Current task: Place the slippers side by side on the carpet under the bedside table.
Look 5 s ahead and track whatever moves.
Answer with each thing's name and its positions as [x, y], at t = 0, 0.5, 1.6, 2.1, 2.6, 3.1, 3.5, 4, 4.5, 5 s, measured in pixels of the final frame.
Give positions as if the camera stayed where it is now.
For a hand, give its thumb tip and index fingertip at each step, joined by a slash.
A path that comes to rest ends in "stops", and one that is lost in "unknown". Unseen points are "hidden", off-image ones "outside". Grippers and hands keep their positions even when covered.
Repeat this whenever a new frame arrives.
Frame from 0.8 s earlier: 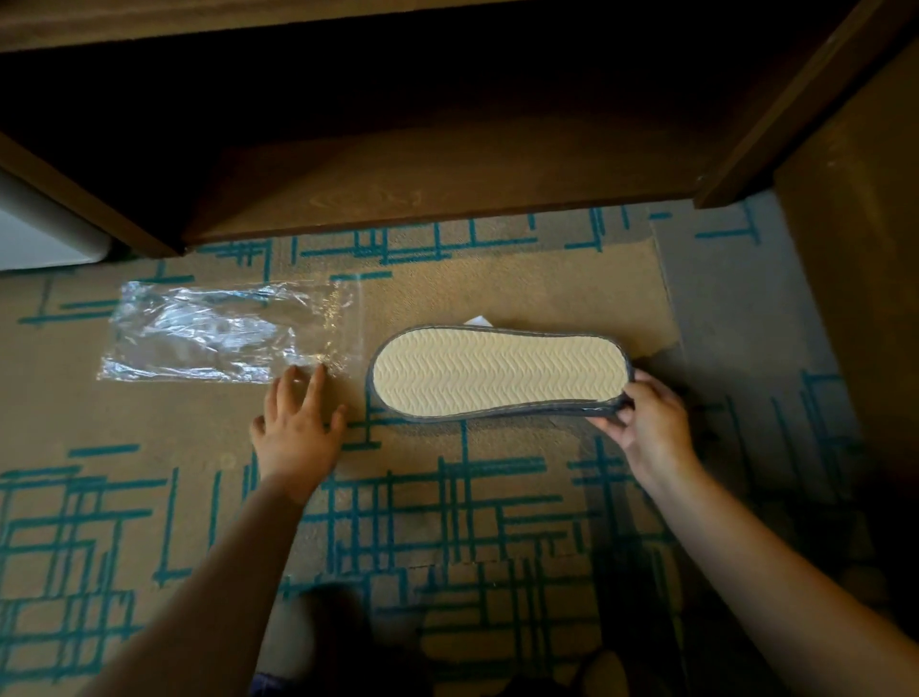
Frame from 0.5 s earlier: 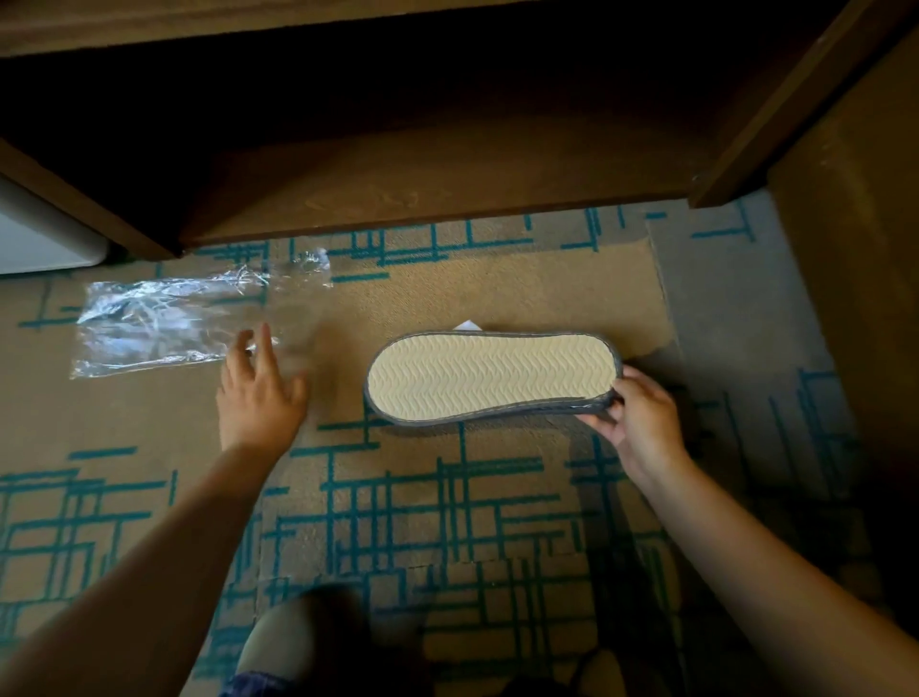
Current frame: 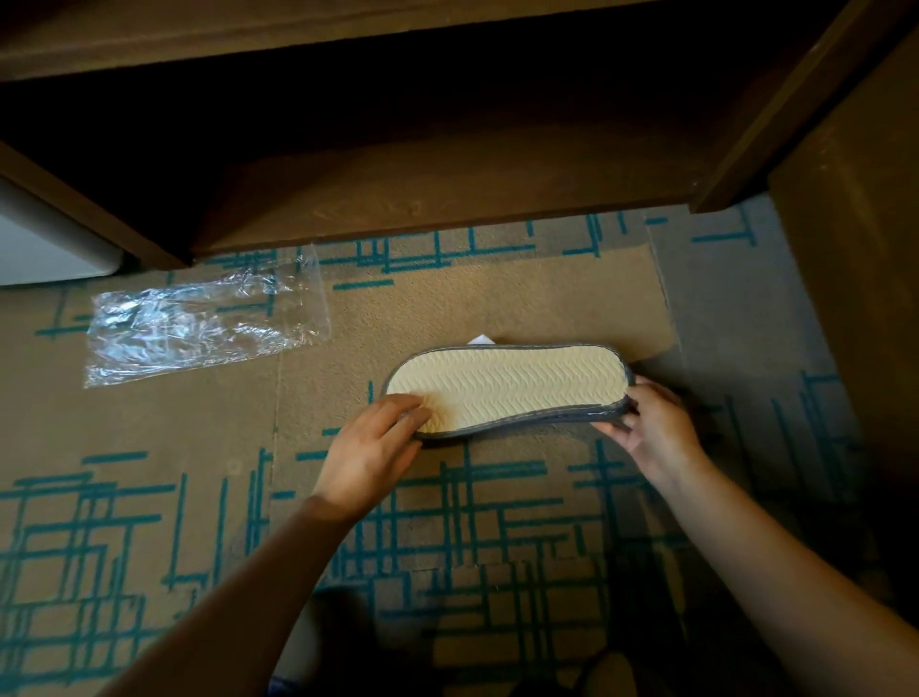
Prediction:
white slipper with gray trim: [507, 385] [507, 373] [461, 327] [463, 330] [512, 335] [521, 346] [597, 366] [635, 376] [666, 382] [681, 381]
white slipper with gray trim: [510, 400] [512, 390] [540, 402] [543, 400] [560, 412] [565, 425] [619, 455] [668, 468] [697, 475] [710, 474]
left hand: [418, 441]/[424, 409] [432, 426]/[435, 400] [380, 367]/[398, 377] [449, 404]/[456, 343] [442, 407]/[490, 357] [402, 402]/[482, 367] [476, 382]/[540, 382] [509, 386]/[566, 383] [530, 392]/[595, 390] [542, 392]/[611, 392]
right hand: [623, 386]/[615, 371] [597, 384]/[585, 377] [535, 457]/[544, 443] [470, 465]/[498, 388] [477, 472]/[520, 400] [452, 471]/[504, 412] [482, 499]/[548, 460] [524, 509]/[566, 471] [555, 508]/[597, 472] [569, 505]/[610, 471]

